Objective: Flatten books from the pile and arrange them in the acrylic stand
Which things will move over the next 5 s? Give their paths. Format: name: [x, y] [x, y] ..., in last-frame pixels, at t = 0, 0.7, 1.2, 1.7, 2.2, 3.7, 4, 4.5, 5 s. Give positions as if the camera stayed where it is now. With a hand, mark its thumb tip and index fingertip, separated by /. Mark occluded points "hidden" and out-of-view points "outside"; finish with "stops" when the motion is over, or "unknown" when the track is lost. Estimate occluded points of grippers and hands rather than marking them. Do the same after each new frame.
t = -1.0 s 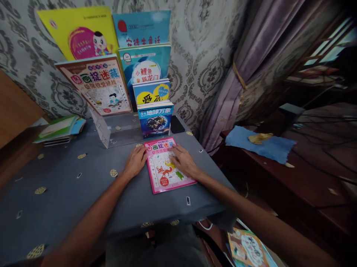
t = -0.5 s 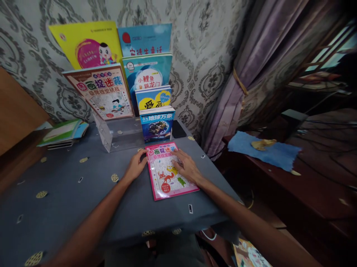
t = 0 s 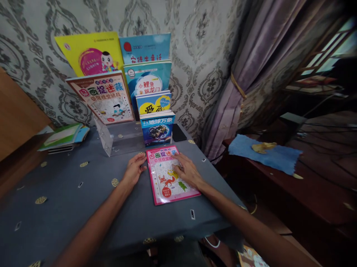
left hand: [146, 159]/[145, 155] [152, 168]/[155, 159] [152, 167]/[155, 159] [156, 164]/[156, 157] [171, 156]/[175, 153] [181, 165]/[183, 160] [181, 166]/[183, 161] [185, 173]/[186, 168] [189, 181]/[191, 175]
right hand: [174, 166]/[170, 156] [178, 152]/[172, 147] [179, 151]/[171, 145] [180, 151]/[172, 144] [181, 151]/[172, 143] [184, 154]/[175, 149] [192, 166]/[181, 159] [194, 168]/[181, 162] [198, 174]/[185, 167]

